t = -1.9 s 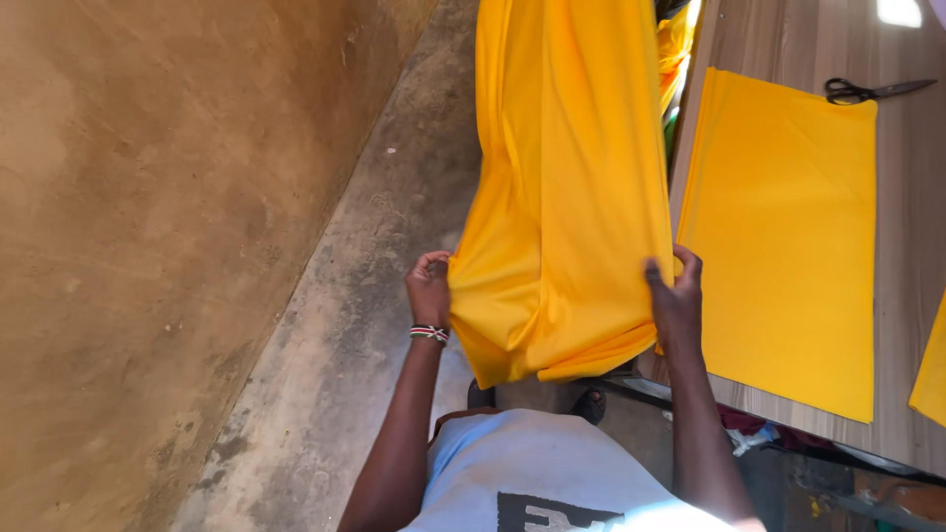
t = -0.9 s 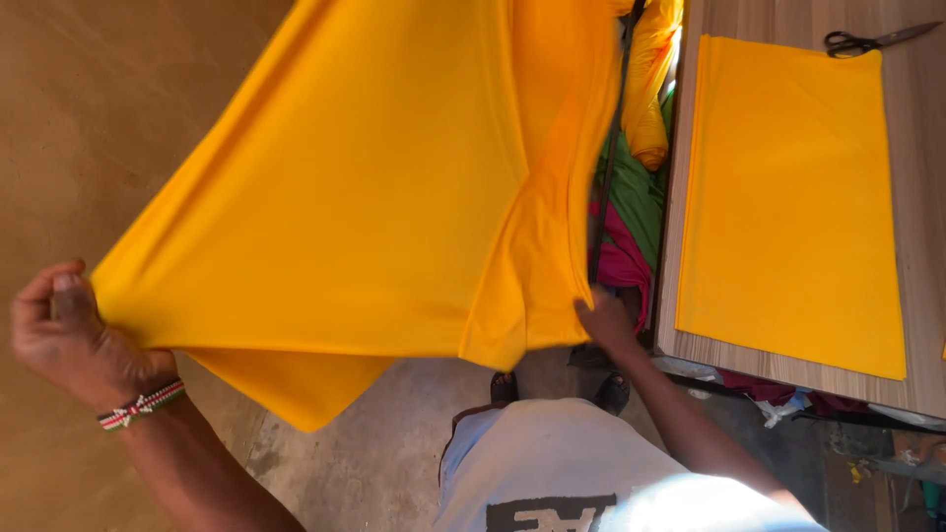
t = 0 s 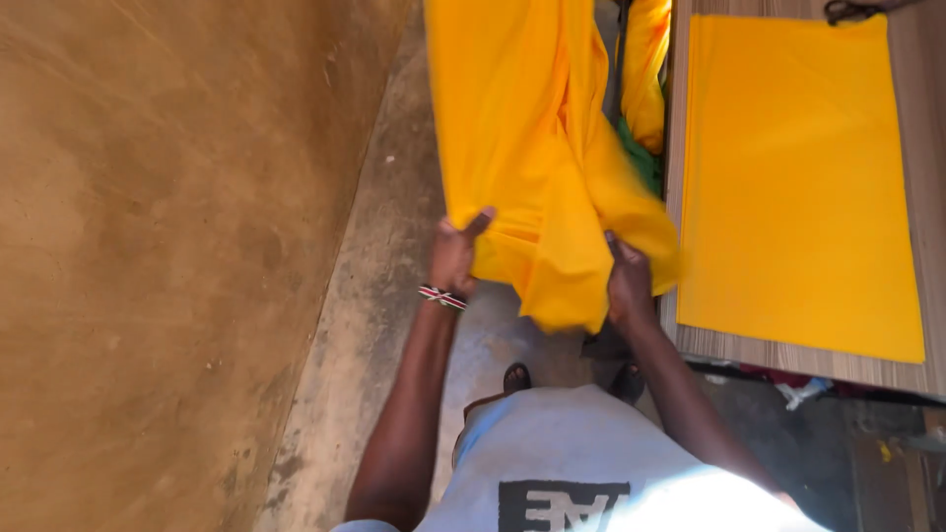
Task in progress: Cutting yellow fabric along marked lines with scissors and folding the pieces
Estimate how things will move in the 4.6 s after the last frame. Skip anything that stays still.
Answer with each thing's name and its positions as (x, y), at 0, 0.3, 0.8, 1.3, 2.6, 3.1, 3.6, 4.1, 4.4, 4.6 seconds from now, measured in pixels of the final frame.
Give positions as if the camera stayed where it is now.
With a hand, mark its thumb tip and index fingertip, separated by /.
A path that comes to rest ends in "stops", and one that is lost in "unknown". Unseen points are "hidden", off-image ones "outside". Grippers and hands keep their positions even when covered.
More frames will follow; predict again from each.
yellow fabric piece: (540, 163) (472, 163) (536, 184) (567, 172) (546, 179) (560, 186) (535, 206) (515, 214) (510, 207) (516, 194)
left hand: (506, 207)/(495, 204) (331, 176)/(332, 188) (523, 242)/(522, 236) (530, 269)/(530, 256) (551, 274)/(551, 273) (555, 299)/(557, 300) (532, 311)/(537, 305) (516, 310)/(524, 305) (509, 305)/(520, 297) (504, 302)/(519, 293)
right hand: (597, 237)/(579, 243) (673, 245)/(660, 253) (554, 303)/(546, 267) (593, 301)/(587, 283) (574, 298)/(570, 284) (559, 328)/(561, 324) (548, 328)/(540, 319) (536, 321)/(524, 311) (524, 316)/(520, 312) (520, 316)/(516, 313)

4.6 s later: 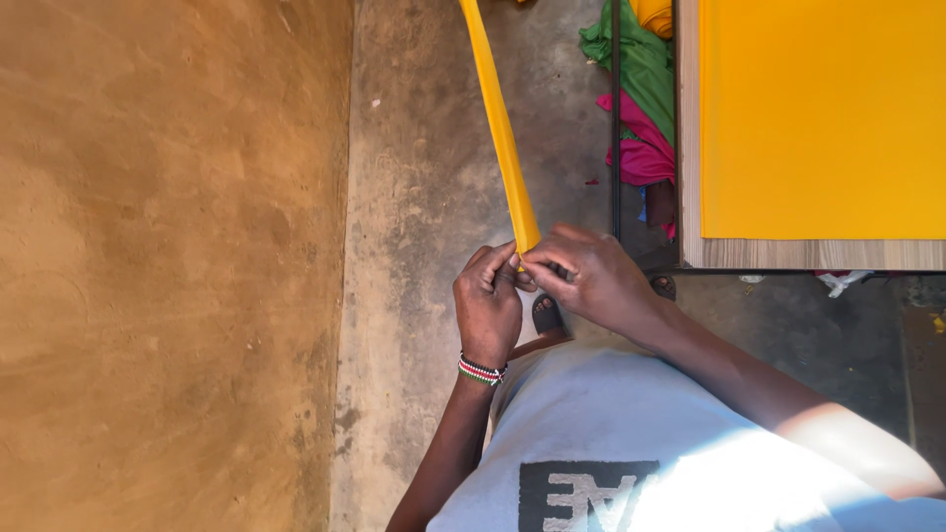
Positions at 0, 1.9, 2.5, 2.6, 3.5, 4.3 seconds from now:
yellow fabric piece: (501, 130) (338, 106) (486, 57) (488, 54) (506, 60) outside
right hand: (527, 267)/(523, 265) (640, 242)/(642, 236) (654, 180)/(662, 170) (573, 198)/(576, 190) (539, 178)/(531, 169) (549, 166)/(553, 174)

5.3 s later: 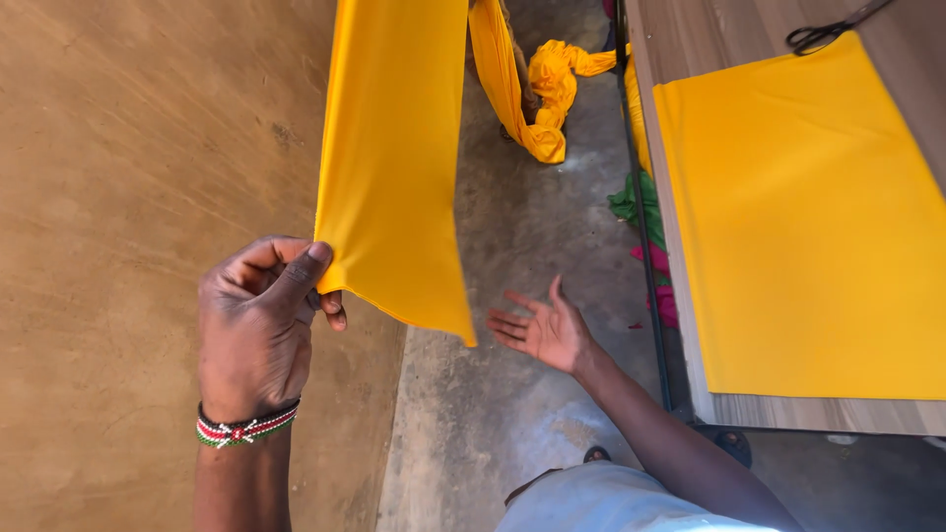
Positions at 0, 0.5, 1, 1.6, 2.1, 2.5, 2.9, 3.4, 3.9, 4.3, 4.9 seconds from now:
yellow fabric piece: (396, 170) (365, 206) (467, 214) (789, 195) (844, 268) (846, 268) (846, 285) (846, 298) (850, 307) (848, 304) (837, 260)
left hand: (324, 248)/(328, 258) (220, 292)/(221, 296) (357, 342)/(363, 345) (661, 330)/(664, 334) (713, 340)/(719, 345) (715, 343)/(718, 348) (713, 350)/(715, 352) (713, 360)/(713, 364) stops
right hand: (549, 275)/(502, 293) (514, 286)/(502, 276) (646, 280)/(648, 278) outside outside outside outside outside outside outside outside

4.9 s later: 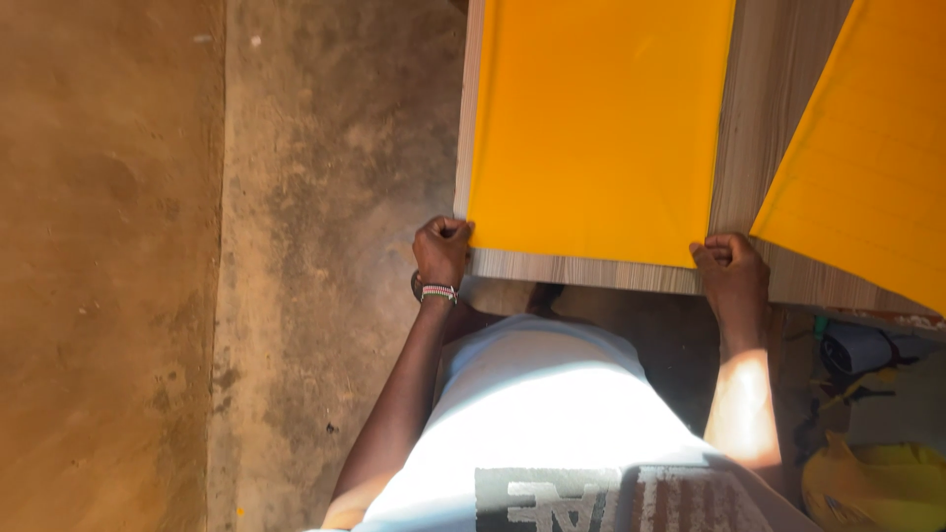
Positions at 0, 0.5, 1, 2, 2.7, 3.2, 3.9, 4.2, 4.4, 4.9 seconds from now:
yellow fabric piece: (599, 130) (605, 94) (606, 90) (604, 80) (611, 74) (615, 47) (608, 48) (598, 57) (596, 58) (598, 66)

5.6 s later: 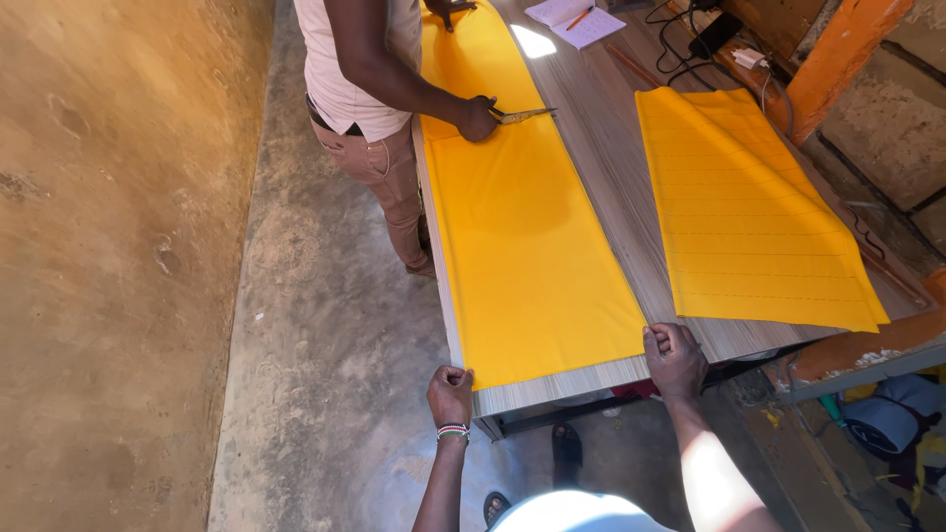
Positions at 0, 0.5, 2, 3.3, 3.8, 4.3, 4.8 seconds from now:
long yellow fabric length: hidden hidden (483, 53) (483, 53) (280, 162) (290, 234) (255, 261)
left hand: (469, 371)/(464, 375) (468, 373)/(464, 376) (467, 373)/(465, 377) (189, 308)/(255, 300) (195, 237)/(170, 230) (148, 253)/(129, 248) (99, 341)/(77, 344)
right hand: (646, 332)/(654, 332) (647, 333)/(653, 331) (659, 327)/(656, 326) (346, 291)/(354, 289) (203, 229)/(227, 253) (276, 298)/(263, 301) (326, 340)/(325, 334)

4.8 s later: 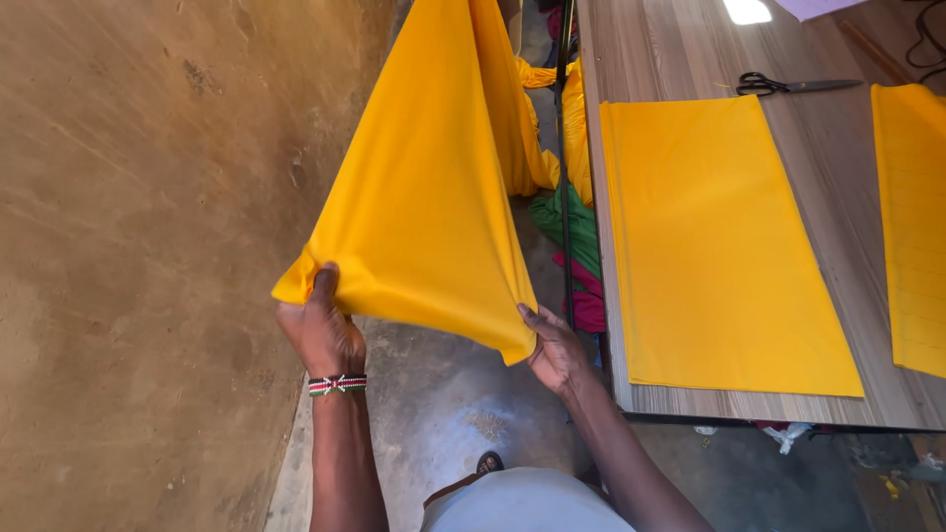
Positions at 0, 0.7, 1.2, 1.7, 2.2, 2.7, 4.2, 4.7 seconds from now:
long yellow fabric length: (429, 199) (388, 190) (500, 190) (659, 209) (682, 272) (674, 291) (702, 293) (702, 236)
left hand: (336, 256)/(312, 254) (231, 254)/(217, 255) (404, 312)/(401, 317) (615, 317)/(607, 318) (641, 338)/(634, 340) (641, 343)/(634, 345) (642, 358)/(638, 362) (639, 362)/(631, 364)
right hand: (519, 302)/(512, 295) (496, 300)/(494, 300) (633, 288)/(638, 282) (835, 290)/(840, 289) (854, 332)/(858, 334) (863, 351)/(867, 346) (862, 359)/(883, 343) (740, 320)/(746, 306)

